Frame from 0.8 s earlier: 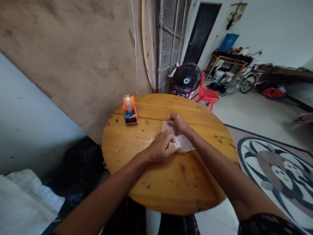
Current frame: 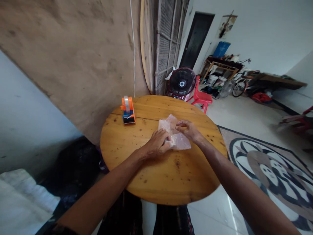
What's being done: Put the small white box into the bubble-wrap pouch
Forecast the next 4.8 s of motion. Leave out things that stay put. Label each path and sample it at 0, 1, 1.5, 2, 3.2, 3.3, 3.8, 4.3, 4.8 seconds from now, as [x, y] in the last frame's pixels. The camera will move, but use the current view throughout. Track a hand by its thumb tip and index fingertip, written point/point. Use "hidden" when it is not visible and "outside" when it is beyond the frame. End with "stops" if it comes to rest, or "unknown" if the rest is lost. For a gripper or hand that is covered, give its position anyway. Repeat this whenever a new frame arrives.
bubble-wrap pouch: [175, 134] [171, 131] [170, 133] [169, 133] [167, 134] [167, 133] [168, 134] [168, 133] [168, 131]
left hand: [170, 143]/[170, 142] [169, 143]/[170, 143] [168, 143]/[170, 142] [168, 144]/[170, 138] [171, 141]/[169, 133] [170, 140]/[168, 133] [167, 141]/[169, 134] stops
right hand: [176, 127]/[176, 126] [178, 139]/[179, 134] [172, 134]/[175, 126] [174, 136]/[175, 124] [175, 142]/[172, 125] [175, 142]/[172, 126] [179, 131]/[178, 125] [171, 108]/[166, 109] [168, 105]/[167, 117]

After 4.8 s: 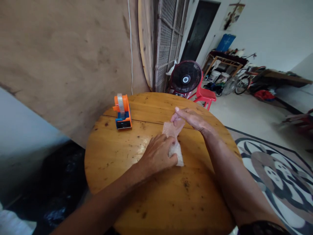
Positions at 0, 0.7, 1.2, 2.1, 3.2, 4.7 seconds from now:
left hand: [173, 154]/[175, 147] [172, 154]/[175, 143] [174, 154]/[178, 137] [174, 154]/[173, 142] [175, 153]/[174, 142] [175, 153]/[176, 135]
right hand: [174, 108]/[173, 122] [172, 108]/[171, 122] [174, 106]/[169, 119] [171, 122]/[170, 118] [172, 125]/[171, 115] [171, 122]/[174, 123]

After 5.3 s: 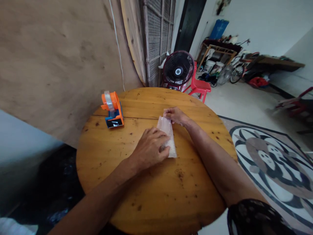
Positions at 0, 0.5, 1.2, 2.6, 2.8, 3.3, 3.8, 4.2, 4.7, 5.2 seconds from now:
bubble-wrap pouch: [167, 136] [166, 133] [164, 138] [164, 152] [164, 152] [164, 152] [166, 152] [170, 160] [163, 149] [166, 146]
small white box: hidden hidden hidden hidden hidden hidden hidden [170, 163] [163, 152] [167, 149]
left hand: [168, 147]/[170, 143] [166, 147]/[169, 144] [165, 146]/[163, 141] [157, 150]/[157, 153] [156, 149]/[156, 154] [152, 166]/[156, 143] [166, 158]/[170, 142] [170, 158]/[170, 151] [159, 132]/[159, 140] [169, 151]/[166, 136]
right hand: [165, 117]/[166, 118] [166, 111]/[164, 114] [166, 118]/[166, 123] [173, 161]/[169, 161] [173, 162]/[168, 161] [172, 169]/[164, 166] [173, 171]/[165, 170] [180, 152]/[175, 153] [170, 137]/[167, 137] [171, 135]/[169, 138]

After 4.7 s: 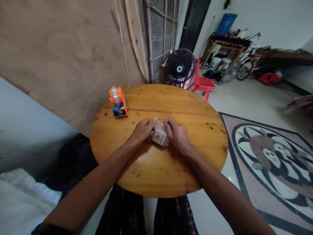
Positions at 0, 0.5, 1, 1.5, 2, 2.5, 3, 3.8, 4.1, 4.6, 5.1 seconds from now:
small white box: [159, 136] [162, 133] [162, 133] [161, 133] [160, 131] [159, 131] [158, 130] [162, 128] stops
left hand: [156, 119]/[157, 127] [163, 134]/[163, 124] [163, 131]/[162, 129] [163, 130]/[161, 130] [161, 130]/[160, 130] [160, 129]/[160, 129] [160, 129]/[159, 129] [158, 124]/[158, 125] [155, 125]/[156, 117] [158, 131]/[161, 121] [155, 135]/[159, 121]
right hand: [165, 124]/[163, 124] [166, 121]/[165, 125] [164, 124]/[162, 127] [163, 127]/[157, 129] [165, 130]/[159, 128] [166, 132]/[159, 130] [166, 133]/[159, 131] [163, 135]/[165, 121] [163, 134]/[164, 120] [164, 133]/[163, 120] [167, 135]/[166, 119]

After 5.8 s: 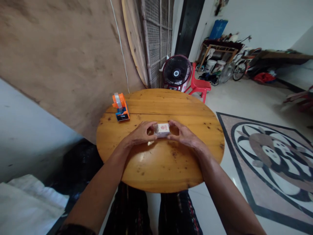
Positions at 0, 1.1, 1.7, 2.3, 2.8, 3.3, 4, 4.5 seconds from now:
left hand: [155, 137]/[157, 122] [154, 133]/[159, 123] [153, 133]/[158, 128] [155, 136]/[157, 134] [150, 134]/[154, 132] [151, 133]/[155, 133] [153, 134]/[157, 133] [151, 133]/[157, 127]
right hand: [168, 137]/[168, 121] [167, 134]/[166, 125] [166, 135]/[166, 126] [165, 136]/[164, 131] [169, 138]/[167, 127] [168, 139]/[165, 128] [171, 136]/[166, 133] [170, 134]/[165, 129]

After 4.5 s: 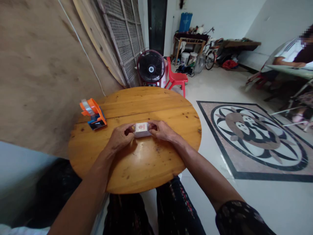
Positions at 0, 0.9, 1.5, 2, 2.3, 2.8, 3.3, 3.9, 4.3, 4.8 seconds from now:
left hand: [131, 134]/[137, 127] [133, 137]/[139, 128] [136, 136]/[139, 128] [140, 137]/[139, 119] [139, 136]/[141, 119] [139, 136]/[141, 119] [141, 136]/[141, 119] [143, 136]/[140, 117] [141, 136]/[137, 114] [143, 136]/[140, 119]
right hand: [151, 131]/[146, 127] [151, 133]/[145, 126] [149, 133]/[145, 126] [144, 129]/[143, 123] [144, 129]/[143, 124] [144, 127]/[144, 128] [145, 124]/[145, 126] [141, 123]/[143, 125] [141, 111]/[143, 115] [148, 105]/[149, 110]

